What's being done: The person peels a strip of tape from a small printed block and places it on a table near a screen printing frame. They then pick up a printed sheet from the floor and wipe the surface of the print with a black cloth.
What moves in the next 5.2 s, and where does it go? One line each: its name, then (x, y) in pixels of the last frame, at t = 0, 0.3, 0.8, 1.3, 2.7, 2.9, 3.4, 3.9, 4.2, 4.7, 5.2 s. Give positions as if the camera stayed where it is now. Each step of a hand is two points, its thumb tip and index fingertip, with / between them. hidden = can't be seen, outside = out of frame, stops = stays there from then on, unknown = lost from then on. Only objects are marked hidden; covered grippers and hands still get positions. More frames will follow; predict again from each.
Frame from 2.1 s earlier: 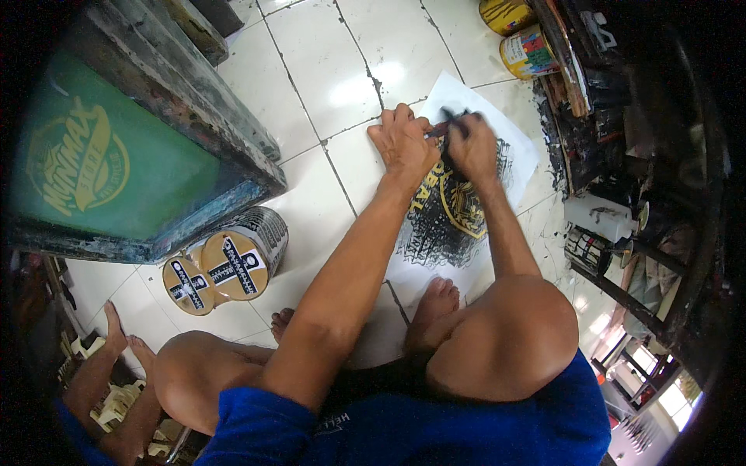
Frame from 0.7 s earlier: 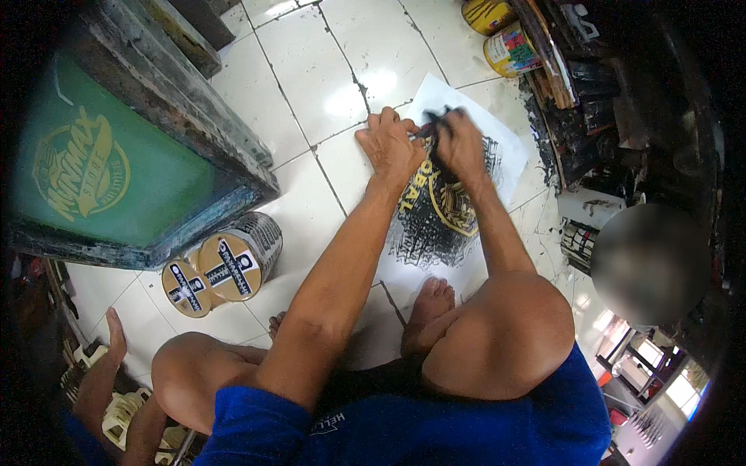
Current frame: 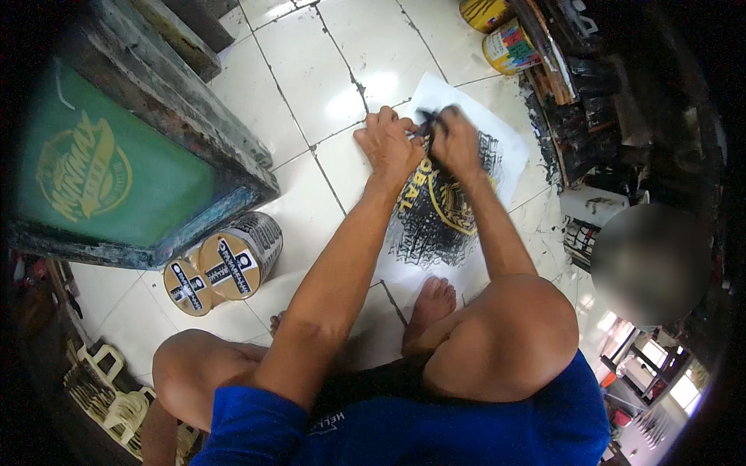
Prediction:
black cloth rag: (432, 123) (426, 125) (432, 124) (483, 142) (431, 133) (435, 125) (436, 125) (424, 133) (454, 116) (441, 124) (430, 126)
right hand: (434, 122)/(438, 115) (435, 126)/(435, 117) (438, 130)/(438, 122) (498, 135)/(502, 133) (438, 134)/(442, 128) (437, 133)/(441, 128) (441, 124)/(444, 119) (435, 133)/(437, 128) (451, 114)/(452, 112) (447, 129)/(447, 111) (437, 136)/(435, 126)

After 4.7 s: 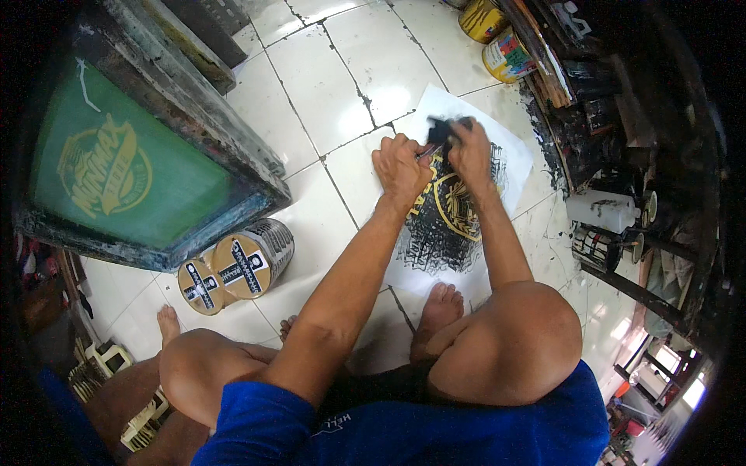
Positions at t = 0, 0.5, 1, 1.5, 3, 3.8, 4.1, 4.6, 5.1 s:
black cloth rag: (444, 133) (434, 135) (440, 125) (443, 135) (447, 130) (439, 132) (434, 134) (463, 142) (423, 138)
right hand: (450, 137)/(450, 120) (441, 145)/(439, 135) (448, 139)/(449, 131) (443, 139)/(448, 129) (450, 139)/(455, 132) (442, 142)/(447, 136) (442, 146)/(446, 137) (469, 152)/(473, 142) (432, 153)/(433, 143)

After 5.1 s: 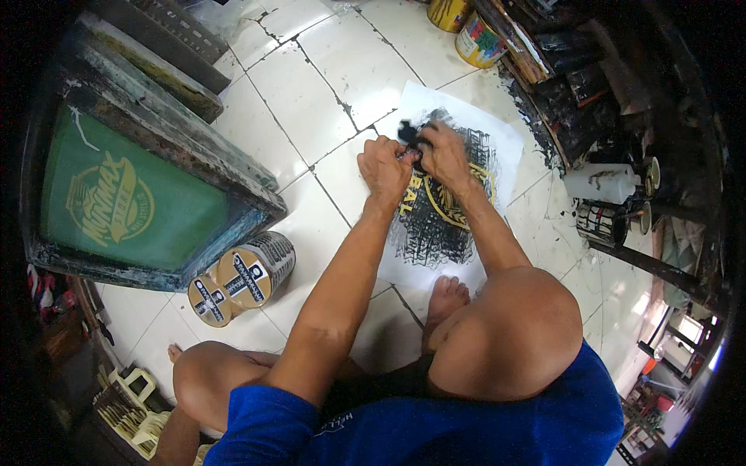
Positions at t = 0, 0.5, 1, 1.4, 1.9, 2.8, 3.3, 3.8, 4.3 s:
black cloth rag: (411, 136) (430, 119) (481, 148) (471, 136) (418, 132) (419, 135) (414, 122) (415, 130) (415, 114)
left hand: (413, 157)/(403, 154) (416, 157)/(406, 154) (405, 136)/(411, 121) (427, 162)/(411, 124) (415, 159)/(404, 150) (409, 156)/(402, 149) (408, 157)/(402, 149) (415, 160)/(403, 151) (415, 162)/(399, 151)
right hand: (422, 150)/(421, 140) (438, 130)/(439, 121) (495, 146)/(498, 138) (480, 140)/(483, 130) (427, 141)/(426, 131) (422, 146)/(424, 138) (419, 142)/(421, 134) (420, 143)/(424, 135) (422, 136)/(422, 127)

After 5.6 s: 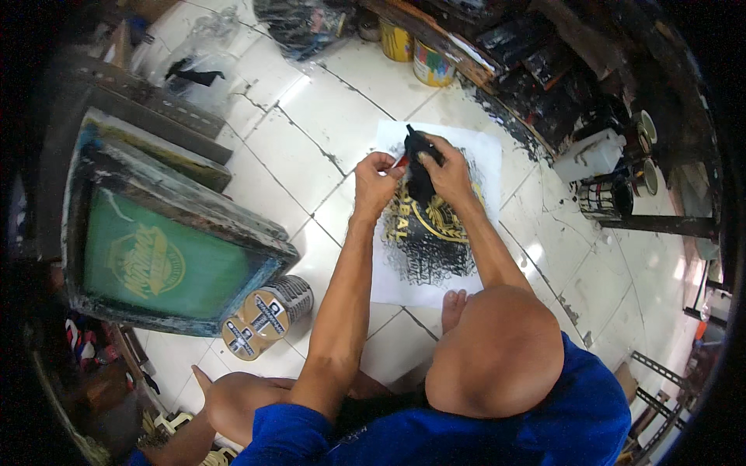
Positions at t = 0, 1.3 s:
black cloth rag: (418, 157) (58, 125)
small red-orange squeegee block: (400, 163) (45, 151)
left hand: (399, 171)/(393, 167) (38, 176)/(57, 151)

